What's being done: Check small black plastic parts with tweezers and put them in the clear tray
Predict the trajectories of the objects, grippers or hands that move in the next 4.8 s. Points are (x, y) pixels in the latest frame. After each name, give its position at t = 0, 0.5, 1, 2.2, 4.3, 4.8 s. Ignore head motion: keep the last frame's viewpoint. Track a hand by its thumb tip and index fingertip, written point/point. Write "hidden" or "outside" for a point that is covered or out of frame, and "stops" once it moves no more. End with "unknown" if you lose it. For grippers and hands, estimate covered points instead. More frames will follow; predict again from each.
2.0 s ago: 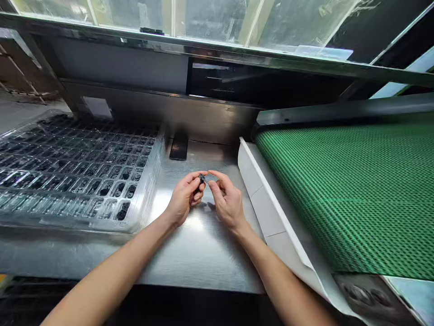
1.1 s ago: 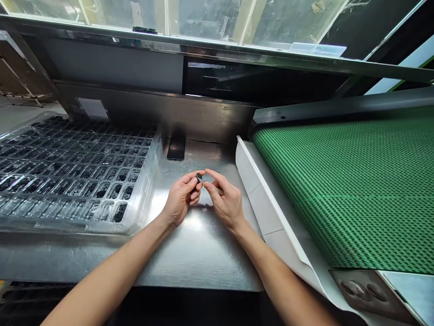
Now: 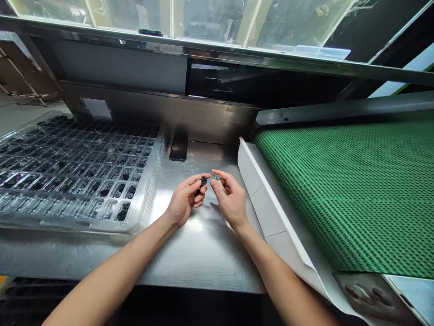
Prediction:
small black plastic part: (203, 182) (193, 198) hidden hidden hidden hidden
metal tweezers: (218, 179) (220, 186) (220, 187) (210, 190) hidden (196, 192)
left hand: (205, 179)/(210, 175) (204, 185)/(202, 188) (200, 177)/(190, 194) outside outside unknown
right hand: (211, 180)/(211, 172) (210, 182)/(210, 176) (210, 182)/(209, 177) (201, 192)/(201, 187) unknown

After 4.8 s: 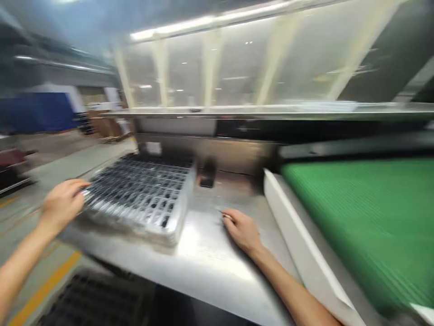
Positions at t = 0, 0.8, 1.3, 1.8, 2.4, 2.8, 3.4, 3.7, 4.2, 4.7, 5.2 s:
metal tweezers: (226, 216) (262, 232) (252, 205) (252, 212) (251, 211) (251, 212) (251, 212) (247, 210) (243, 206) (243, 206) (245, 202)
right hand: (226, 218)/(220, 215) (232, 208)/(230, 205) (248, 203)/(242, 198) (245, 207)/(241, 222) (240, 205)/(238, 219) (240, 205)/(238, 219) (242, 204)/(237, 214) (240, 204)/(235, 208) (237, 206)/(234, 205) (238, 204)/(235, 202) (241, 204)/(236, 202)

